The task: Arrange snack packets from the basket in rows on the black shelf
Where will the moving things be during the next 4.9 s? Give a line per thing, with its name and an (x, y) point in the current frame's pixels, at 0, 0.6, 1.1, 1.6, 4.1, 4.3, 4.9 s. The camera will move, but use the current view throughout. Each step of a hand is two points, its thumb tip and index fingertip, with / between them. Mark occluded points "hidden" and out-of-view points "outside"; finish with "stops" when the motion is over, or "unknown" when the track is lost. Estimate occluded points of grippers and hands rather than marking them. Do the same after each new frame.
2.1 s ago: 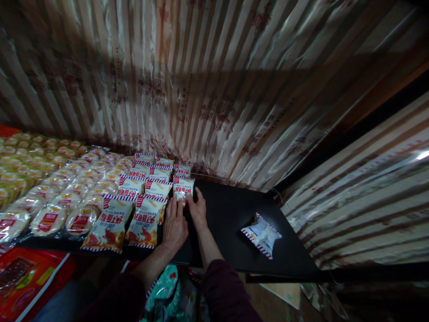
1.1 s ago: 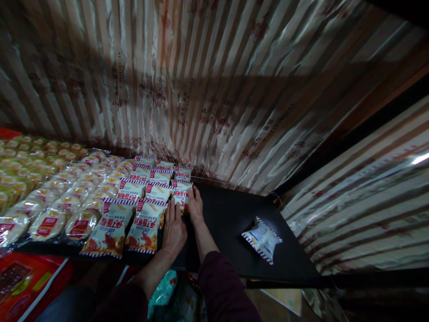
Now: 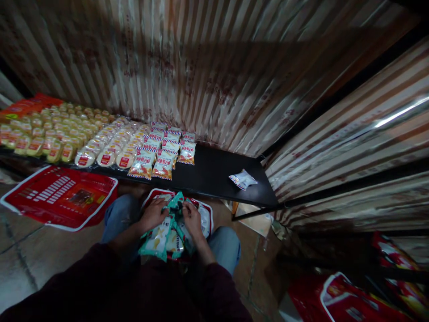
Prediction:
white and orange snack packet with striped edges: hidden hidden hidden hidden (181, 216) (182, 215) (187, 207)
teal and white snack packet: (161, 238) (161, 238) (170, 232) (168, 229) (173, 244) stops
left hand: (167, 210)/(171, 205) (166, 222)/(169, 213) (164, 210)/(169, 205) (167, 207)/(168, 198) (184, 218)/(182, 211) (182, 217)/(182, 209) (178, 197)/(174, 194)
right hand: (186, 207)/(182, 203) (172, 224)/(171, 219) (181, 214)/(181, 207) (168, 230)/(171, 215) (193, 208)/(190, 205) (192, 212)/(192, 210) (196, 209)/(197, 210)

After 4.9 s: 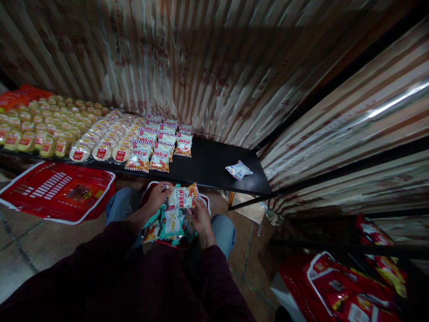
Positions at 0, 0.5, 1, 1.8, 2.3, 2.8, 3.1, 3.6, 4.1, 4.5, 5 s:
white and orange snack packet with striped edges: (185, 197) (178, 203) (186, 196) (184, 192) (189, 190) (192, 189) (194, 189) (193, 185) (188, 187) (184, 190) (193, 202)
left hand: (176, 187)/(172, 185) (180, 186)/(180, 180) (178, 179)/(176, 180) (182, 178)/(178, 178) (189, 188)/(187, 187) (185, 190)/(182, 183) (188, 197)/(189, 184) (191, 191)/(189, 185) unknown
right hand: (193, 198)/(195, 199) (190, 207)/(187, 204) (193, 201)/(190, 200) (195, 203)/(191, 201) (198, 201)/(196, 199) (201, 200)/(199, 198) (204, 200)/(201, 196) (198, 201)/(200, 192) (187, 208)/(190, 194) (192, 210)/(193, 200) (202, 195)/(200, 193)

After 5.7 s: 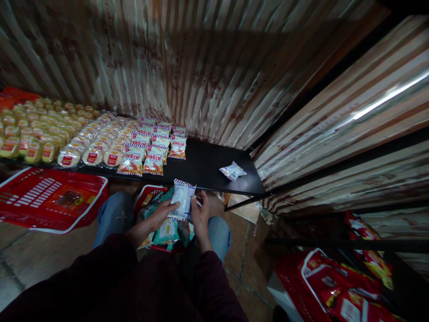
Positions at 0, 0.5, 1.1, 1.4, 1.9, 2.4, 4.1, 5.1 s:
white and orange snack packet with striped edges: (182, 200) (179, 194) (185, 195) (187, 191) (183, 176) (181, 164) stops
left hand: (182, 204)/(184, 203) (180, 201)/(180, 195) (177, 199)/(180, 193) (179, 202)/(181, 192) (175, 189)/(179, 180) (175, 178)/(179, 168) (176, 155)/(175, 149) (172, 150)/(173, 149)
right hand: (194, 198)/(198, 192) (185, 205)/(187, 195) (180, 205)/(187, 193) (185, 201)/(190, 191) (187, 185)/(186, 180) (186, 172)/(187, 168) (185, 170)/(186, 165) (184, 171)/(184, 168)

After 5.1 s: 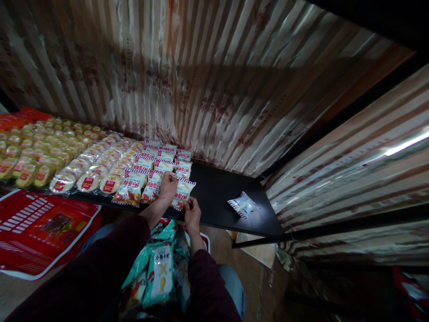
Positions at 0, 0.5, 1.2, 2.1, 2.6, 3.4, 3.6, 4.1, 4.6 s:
teal and white snack packet: (161, 273) (161, 273) (161, 273) (161, 273) (161, 273) (161, 273) (161, 273) (157, 261) (161, 260)
left hand: (173, 177)/(175, 176) (175, 194)/(180, 185) (174, 207)/(180, 194) (174, 208)/(178, 193) (173, 208)/(177, 193) (153, 243)/(156, 233) (150, 245)/(152, 240) (145, 253)/(148, 246) (142, 249)/(147, 241)
right hand: (185, 202)/(186, 198) (187, 200)/(187, 196) (187, 196)/(186, 192) (192, 185)/(189, 183) (192, 186)/(191, 183) (171, 237)/(169, 230) (159, 253)/(161, 242) (153, 266)/(161, 246) (160, 259)/(166, 244)

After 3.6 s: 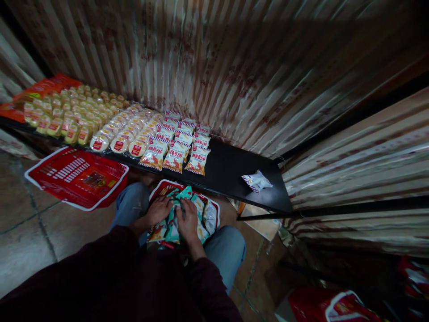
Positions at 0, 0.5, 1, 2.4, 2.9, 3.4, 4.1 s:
teal and white snack packet: (172, 225) (174, 218) (177, 218) (178, 219) (179, 219) (182, 208) (190, 204)
left hand: (172, 202)/(172, 199) (167, 207)/(169, 203) (164, 204)/(168, 200) (177, 206)/(176, 206) (183, 203)/(180, 202) (182, 196)/(181, 195) (182, 215)/(179, 212)
right hand: (180, 207)/(181, 200) (175, 216)/(181, 204) (180, 212)/(184, 203) (189, 205)/(189, 205) (195, 203)/(193, 202) (188, 207)/(189, 200) (192, 211)/(197, 203)

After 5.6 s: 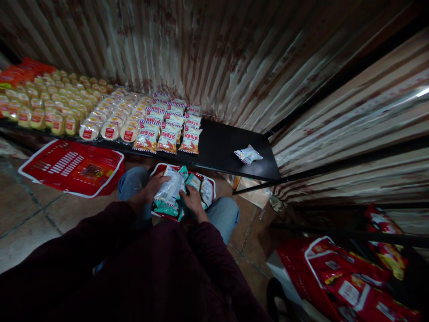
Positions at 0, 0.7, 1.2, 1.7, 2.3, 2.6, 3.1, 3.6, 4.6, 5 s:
white and orange snack packet with striped edges: (170, 189) (186, 189) (183, 189) (184, 185) (186, 180) (188, 179) (197, 175) (187, 173) (191, 179) (192, 176)
left hand: (171, 178)/(171, 175) (180, 180)/(179, 175) (182, 174)/(179, 175) (182, 171)/(180, 173) (185, 173)/(183, 175) (187, 174)/(184, 174) (192, 179)/(190, 173) (189, 177)/(188, 174) (191, 179)/(191, 177) (195, 177)/(190, 173)
right hand: (181, 190)/(183, 184) (188, 182)/(188, 179) (187, 183)/(186, 180) (189, 182)/(189, 180) (192, 184)/(193, 179) (193, 186)/(195, 180) (197, 185)/(204, 175) (189, 188)/(187, 179) (200, 184)/(199, 179) (201, 183)/(204, 176)

